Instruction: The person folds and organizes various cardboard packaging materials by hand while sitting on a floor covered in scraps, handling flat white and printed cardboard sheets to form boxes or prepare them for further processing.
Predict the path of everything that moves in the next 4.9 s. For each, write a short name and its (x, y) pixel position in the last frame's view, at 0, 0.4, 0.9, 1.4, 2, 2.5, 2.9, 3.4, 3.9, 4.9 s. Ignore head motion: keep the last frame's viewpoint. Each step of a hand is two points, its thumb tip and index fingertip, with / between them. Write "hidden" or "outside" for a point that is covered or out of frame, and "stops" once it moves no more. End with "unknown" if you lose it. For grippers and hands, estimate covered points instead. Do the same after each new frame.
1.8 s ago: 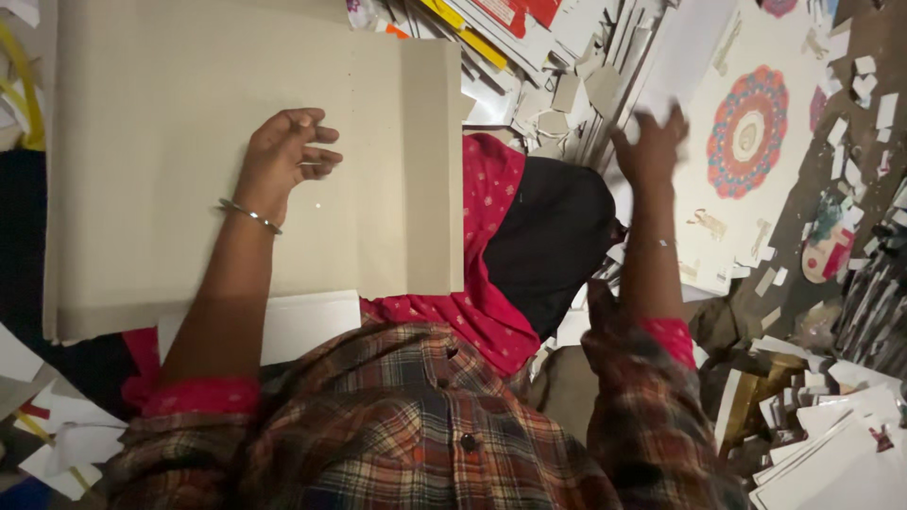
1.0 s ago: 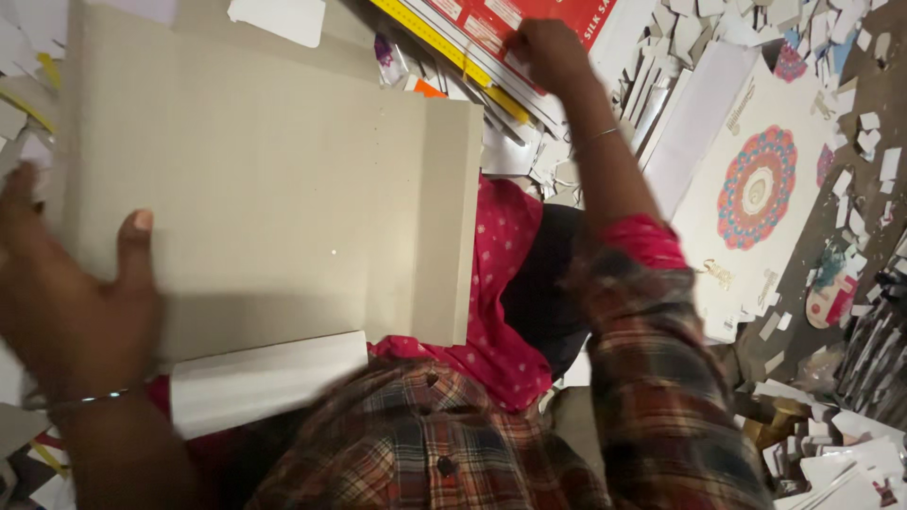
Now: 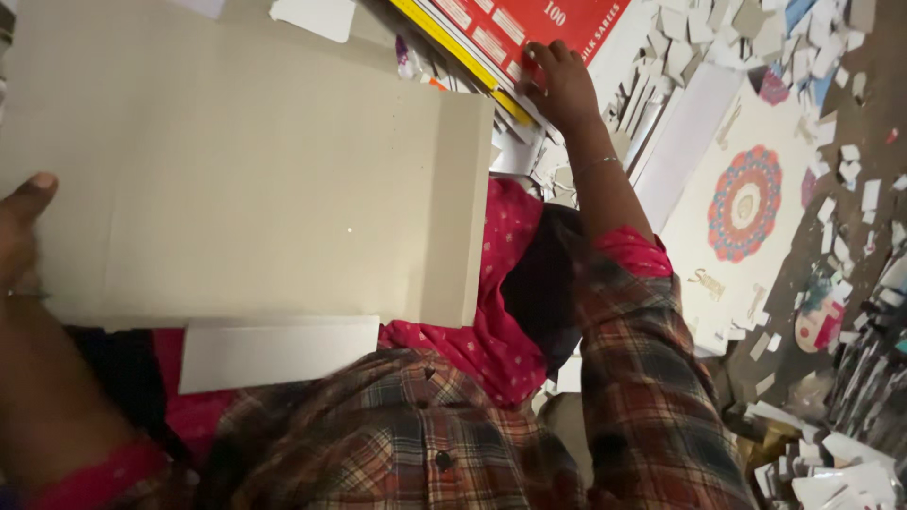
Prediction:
large grey cardboard box blank: (262, 177) (288, 184) (278, 158) (143, 208) stops
red printed Nalli box blank: (539, 31) (549, 21) outside (336, 59) (306, 124) (317, 95) (309, 137) (323, 134) (314, 117) (321, 103)
small red cardboard scrap: hidden hidden hidden hidden hidden hidden hidden hidden outside (2, 291)
left hand: (69, 173)/outside (91, 157)/(62, 123) (93, 168)/(66, 130) (136, 203)/(73, 141) (310, 278)/(306, 240) (317, 272)/(299, 239) (283, 262)/(265, 230) (290, 262)/(226, 192) (291, 256)/(253, 207) (268, 81)/(167, 38)
right hand: (525, 89)/(531, 47) (575, 43)/(572, 18) outside (464, 179)/(468, 154) (344, 273)/(323, 231) (350, 267)/(320, 228) (383, 231)/(381, 193) (392, 245)/(389, 224) (240, 287)/(208, 240) (366, 140)/(415, 104)

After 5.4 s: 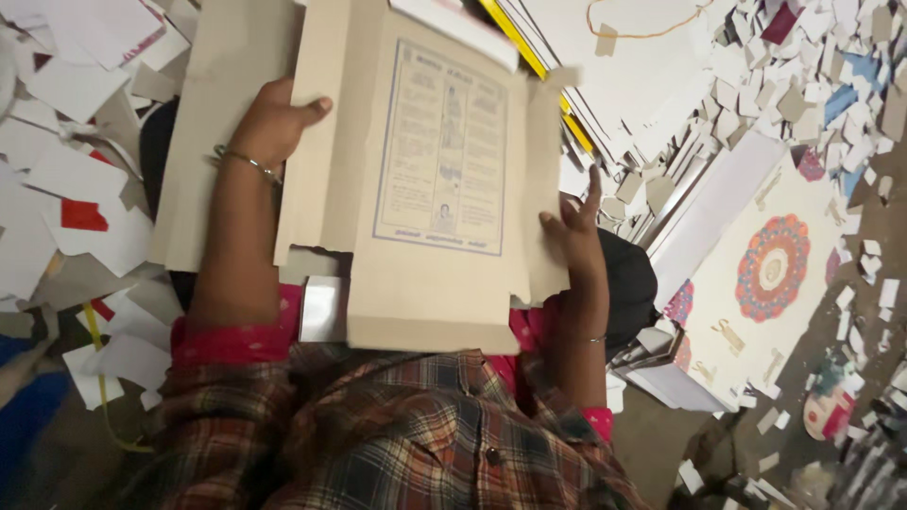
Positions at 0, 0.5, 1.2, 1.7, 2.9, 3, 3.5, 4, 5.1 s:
red printed Nalli box blank: (442, 156) (446, 170) (462, 168) (465, 163) (462, 175) stops
left hand: (328, 97)/(323, 81) (378, 151)/(391, 112) (418, 247)/(430, 171) (418, 252)/(432, 177) (420, 256)/(433, 182) stops
right hand: (547, 216)/(591, 175) (517, 168)/(518, 154) (576, 79)/(583, 74) (486, 28)/(487, 13) (510, 80)/(519, 57) (511, 79)/(528, 57) (498, 47)/(499, 42) (527, 89)/(544, 71) (461, 69)/(475, 61)

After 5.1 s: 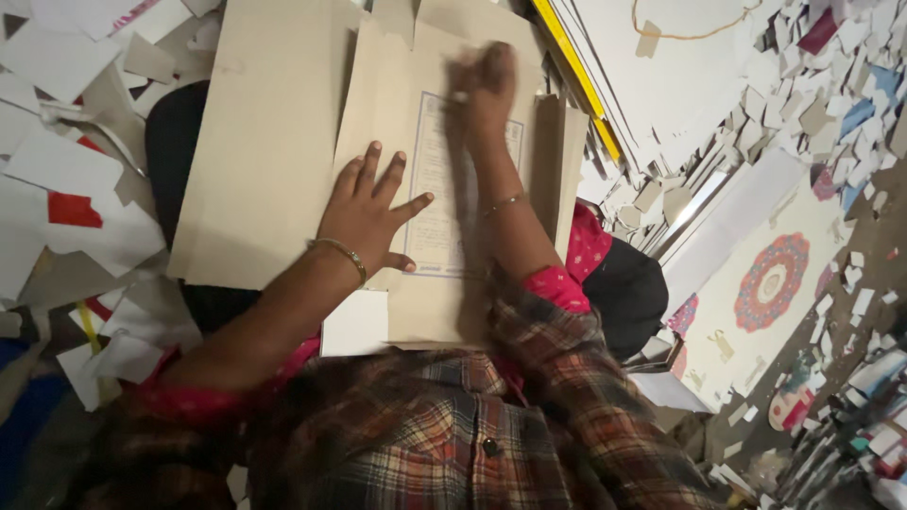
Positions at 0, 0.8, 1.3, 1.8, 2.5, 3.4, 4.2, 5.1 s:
red printed Nalli box blank: (461, 191) (473, 200) (529, 225) (879, 399) (798, 312) (783, 332) stops
white cardboard box blank: (666, 50) (666, 50) (666, 50) (666, 50) (666, 50) (666, 50) hidden (486, 164)
orange string: (680, 35) hidden hidden hidden hidden hidden hidden (458, 128)
left hand: (411, 271)/(430, 193) (412, 264)/(430, 196) (390, 175)/(354, 117) (416, 185)/(403, 142) (416, 205)/(407, 161) (419, 213)/(412, 170) (418, 221)/(414, 177) (430, 254)/(441, 203)
right hand: (463, 60)/(479, 53) (548, 248)/(563, 222) (606, 281)/(596, 252) (787, 376)/(788, 372) (720, 273)/(749, 277) (697, 186)/(703, 170) unknown

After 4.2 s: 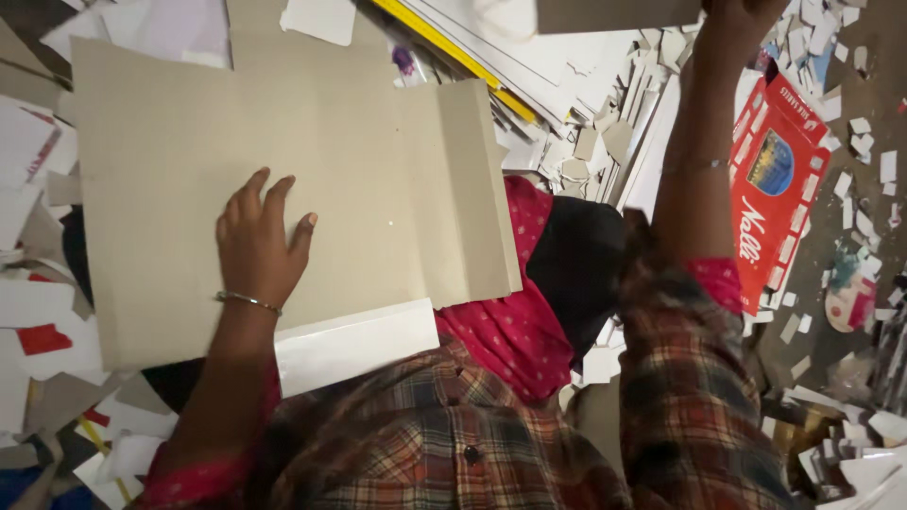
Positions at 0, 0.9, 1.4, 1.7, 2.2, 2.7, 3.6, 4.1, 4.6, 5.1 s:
white cardboard box blank: hidden (352, 140) (356, 152) (358, 160) (374, 170) (380, 154) (362, 185) (375, 177) (369, 166) (364, 177)
orange string: hidden (319, 118) (330, 139) (330, 145) (328, 138) (327, 128) (346, 160) (338, 145) (345, 170) (437, 137)
left hand: (311, 218)/(287, 178) (351, 246)/(339, 195) (355, 254)/(350, 222) (350, 258)/(355, 241) (382, 276)/(346, 259) (364, 221)/(299, 169) (325, 262)/(246, 227) (349, 280)/(268, 220) (362, 246)/(285, 197) (369, 288)/(313, 186)

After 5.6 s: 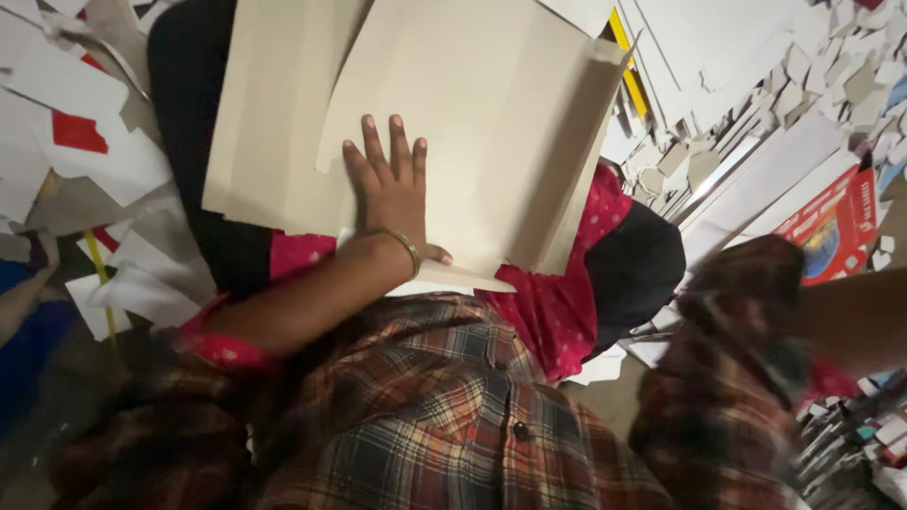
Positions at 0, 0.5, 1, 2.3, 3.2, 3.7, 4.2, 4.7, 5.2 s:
white cardboard box blank: (468, 127) (465, 119) (472, 107) (651, 63) (505, 135) (507, 136) (557, 112) (846, 290) (791, 269)
left hand: (447, 261)/(422, 134) (451, 229)/(424, 150) (457, 234)/(435, 137) (479, 204)/(455, 95) (398, 169)/(388, 100) (395, 162)/(388, 98) (439, 166)/(440, 101) (773, 256)/(822, 218) (760, 289)/(810, 227)
right hand: (742, 158)/(736, 147) outside (516, 55)/(547, 11) outside (602, 195)/(614, 174) (648, 229)/(620, 208) (664, 244)/(694, 215) outside (883, 375)/(900, 375)

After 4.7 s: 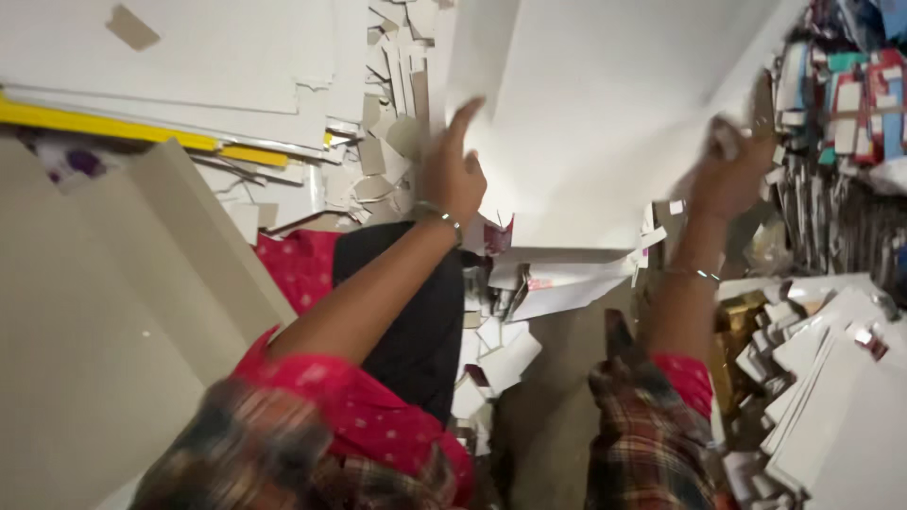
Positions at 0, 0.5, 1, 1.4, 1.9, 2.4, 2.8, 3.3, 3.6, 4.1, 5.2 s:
large grey cardboard box blank: (92, 347) (92, 347) outside outside outside outside outside outside outside stops
white cardboard box blank: (595, 106) (568, 115) stops
white cardboard box blank: (184, 50) (184, 50) (184, 50) (184, 50) (184, 50) (184, 50) (184, 50) (184, 50) (116, 10) outside outside
left hand: (470, 153)/(464, 93) (475, 195)/(443, 117) unknown
right hand: (712, 144)/(718, 122) (694, 145)/(707, 134) (264, 273)/(272, 216) (283, 235)/(276, 202) (313, 255)/(313, 210) (301, 289)/(305, 241) (341, 278)/(353, 243) (229, 38)/(214, 12) (265, 62)/(238, 22) outside (212, 320)/(147, 272)

